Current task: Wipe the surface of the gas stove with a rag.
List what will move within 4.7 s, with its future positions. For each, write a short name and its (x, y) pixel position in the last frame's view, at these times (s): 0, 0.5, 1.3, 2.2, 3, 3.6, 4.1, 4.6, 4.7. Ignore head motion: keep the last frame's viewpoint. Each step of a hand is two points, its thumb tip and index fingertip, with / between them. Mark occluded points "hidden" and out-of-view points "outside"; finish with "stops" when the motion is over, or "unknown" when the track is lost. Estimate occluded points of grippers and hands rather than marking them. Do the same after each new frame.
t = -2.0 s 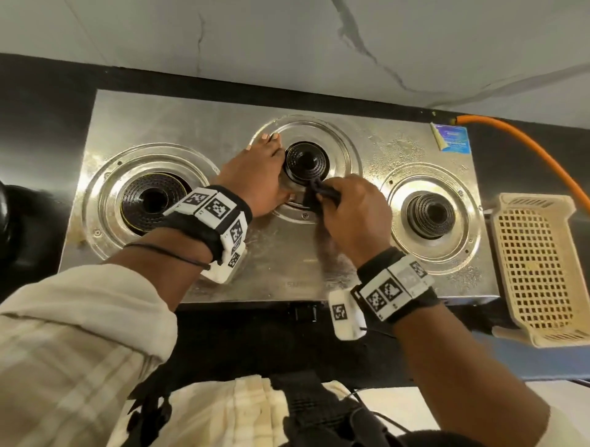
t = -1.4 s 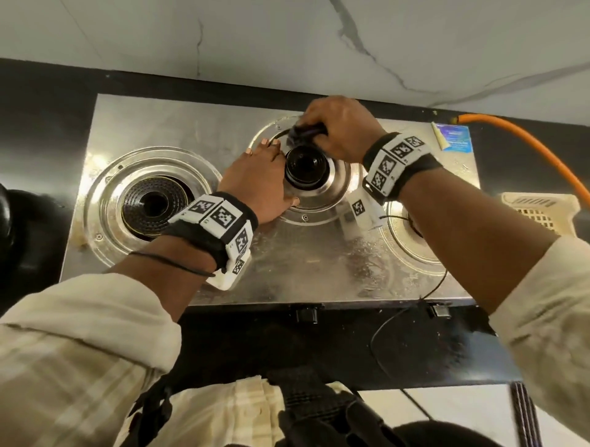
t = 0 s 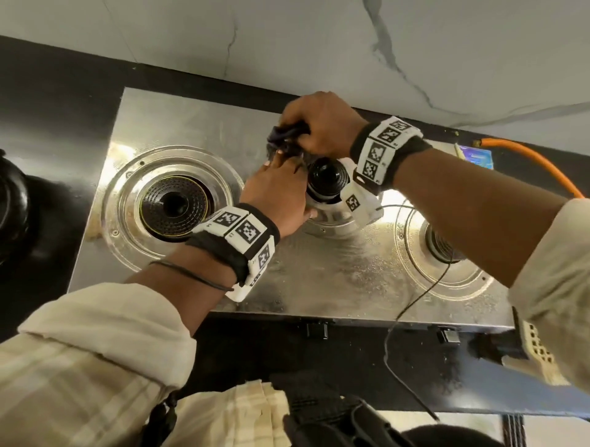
dark cleaning rag: (285, 138) (371, 153) (381, 173) (363, 138) (363, 169) (308, 214) (316, 215) (332, 139) (313, 140)
left hand: (316, 209)/(304, 167) (315, 206)/(303, 167) (315, 207)/(304, 164) (315, 206)/(304, 162) (314, 207)/(302, 163) (301, 203)/(303, 164) (293, 196)/(301, 162) (310, 210)/(303, 171) (311, 212)/(303, 163)
right hand: (298, 138)/(283, 131) (375, 152)/(378, 155) (385, 172)/(387, 175) (369, 140)/(363, 131) (368, 166)/(366, 161) (317, 209)/(315, 217) (322, 212)/(316, 210) (332, 145)/(332, 131) (320, 145)/(315, 133)

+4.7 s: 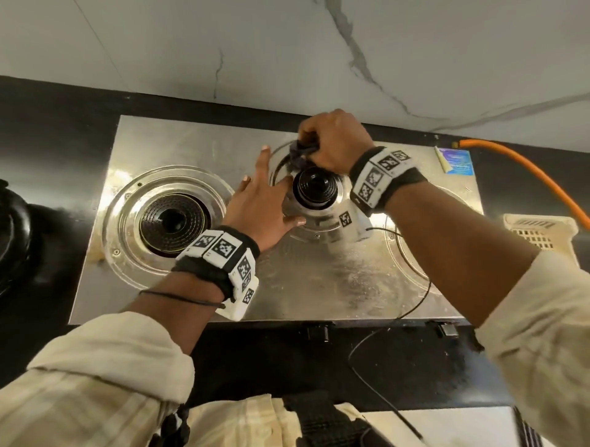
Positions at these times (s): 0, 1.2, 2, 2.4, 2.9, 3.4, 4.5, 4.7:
dark cleaning rag: (301, 152) (275, 128) (331, 137) (358, 203) (328, 240) (261, 266) (370, 152) (365, 196)
left hand: (304, 219)/(293, 174) (306, 214)/(242, 158) (302, 214)/(278, 150) (303, 214)/(294, 173) (299, 214)/(290, 174) (299, 213)/(289, 181) (344, 262)/(341, 222) (340, 264)/(339, 230)
right hand: (308, 156)/(303, 145) (276, 127)/(281, 127) (341, 142)/(339, 135) (369, 214)/(367, 199) (341, 253)/(337, 230) (268, 286)/(272, 257) (388, 154)/(385, 154) (385, 199)/(378, 197)

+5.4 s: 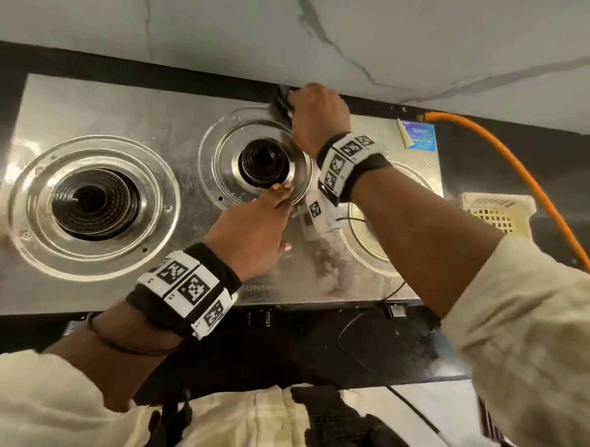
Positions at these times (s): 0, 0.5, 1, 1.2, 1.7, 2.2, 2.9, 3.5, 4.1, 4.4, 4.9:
dark cleaning rag: (281, 104) (315, 178) (383, 118) (336, 117) (356, 113) (309, 152) (298, 202) (305, 180) (265, 105) (269, 103) (292, 246)
left hand: (295, 241)/(295, 189) (293, 244)/(295, 200) (298, 240)/(296, 190) (299, 243)/(297, 188) (306, 256)/(296, 190) (304, 258)/(299, 193) (300, 262)/(301, 199) (300, 272)/(296, 194) (301, 267)/(294, 180) (303, 267)/(293, 183) (298, 269)/(294, 193)
right hand: (300, 105)/(296, 105) (328, 187)/(328, 178) (390, 124)/(398, 125) (342, 115)/(347, 114) (367, 114)/(372, 115) (315, 153)/(315, 155) (307, 212)/(305, 204) (320, 189)/(320, 176) (273, 106)/(280, 105) (277, 107)/(275, 105) (302, 254)/(299, 244)

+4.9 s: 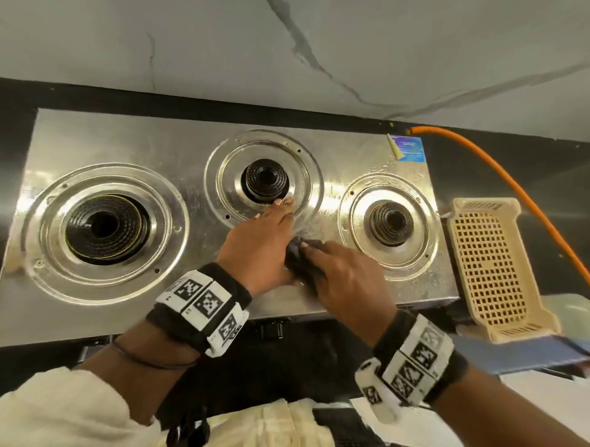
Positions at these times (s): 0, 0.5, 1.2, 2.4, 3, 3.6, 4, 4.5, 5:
dark cleaning rag: (300, 258) (338, 157) (329, 192) (308, 278) (290, 171) (257, 216) (295, 173) (237, 160) (232, 167)
left hand: (307, 281)/(298, 208) (310, 289)/(297, 209) (312, 297)/(296, 211) (303, 300)/(296, 212) (295, 279)/(276, 222) (248, 206)/(237, 167) (255, 213)/(239, 173) (255, 215)/(213, 136) (259, 220)/(225, 148)
right hand: (310, 265)/(306, 256) (352, 158)/(351, 158) (340, 200)/(341, 196) (321, 291)/(320, 269) (299, 173)/(294, 169) (261, 221)/(264, 222) (300, 167)/(298, 163) (245, 157)/(229, 159) (235, 207)/(233, 209)

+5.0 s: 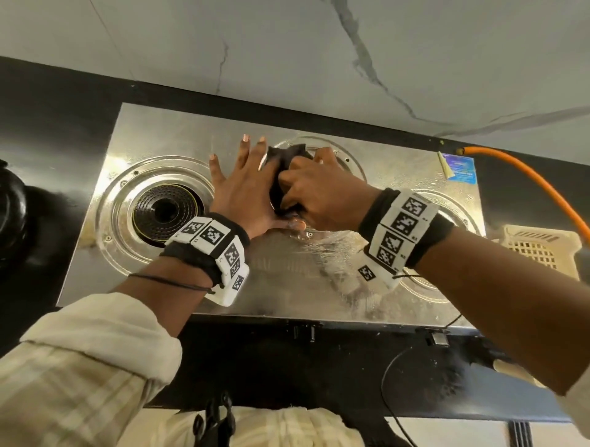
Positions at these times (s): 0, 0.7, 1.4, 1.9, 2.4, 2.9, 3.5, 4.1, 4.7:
dark cleaning rag: (285, 170) (298, 194) (353, 177) (341, 173) (332, 267) (463, 293) (494, 295) (486, 289) (474, 277)
left hand: (303, 223)/(279, 151) (302, 235)/(280, 159) (304, 214)/(284, 181) (310, 216)/(289, 176) (306, 216)/(287, 171) (377, 314)/(365, 242) (384, 323)/(364, 243) (397, 327)/(366, 241) (396, 324)/(367, 238)
right hand: (284, 208)/(280, 210) (308, 232)/(301, 228) (345, 198)/(349, 205) (341, 188)/(343, 175) (337, 275)/(336, 259) (460, 303)/(461, 298) (490, 304)/(490, 305) (482, 296)/(478, 291) (481, 276)/(475, 261)

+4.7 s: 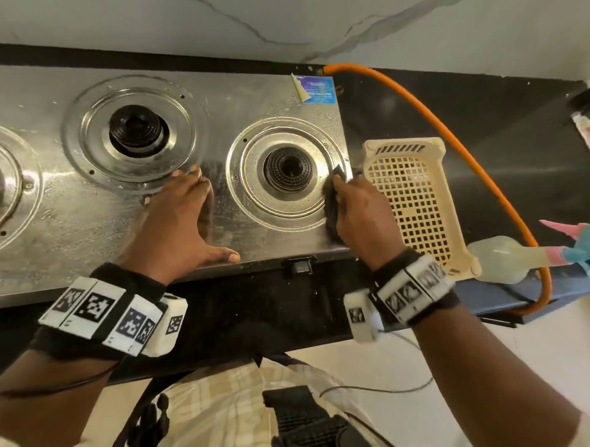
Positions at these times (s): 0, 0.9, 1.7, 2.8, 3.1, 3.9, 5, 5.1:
dark cleaning rag: (333, 198) (322, 227) (195, 126) (337, 138) (271, 99) (226, 113) (255, 112) (241, 114)
beige plastic basket: (417, 209) (417, 209) (417, 209) (415, 190) (402, 204) (409, 204) stops
left hand: (242, 260)/(205, 177) (242, 260)/(205, 176) (239, 257)/(186, 173) (277, 214)/(254, 156) (278, 214)/(254, 157) (284, 215)/(263, 153) (285, 214)/(262, 149) (286, 216)/(267, 143)
right hand: (336, 195)/(334, 182) (319, 253)/(323, 225) (203, 135)/(210, 141) (341, 148)/(338, 150) (278, 100)/(276, 100) (235, 119)/(220, 106) (265, 120)/(251, 116) (258, 130)/(241, 131)

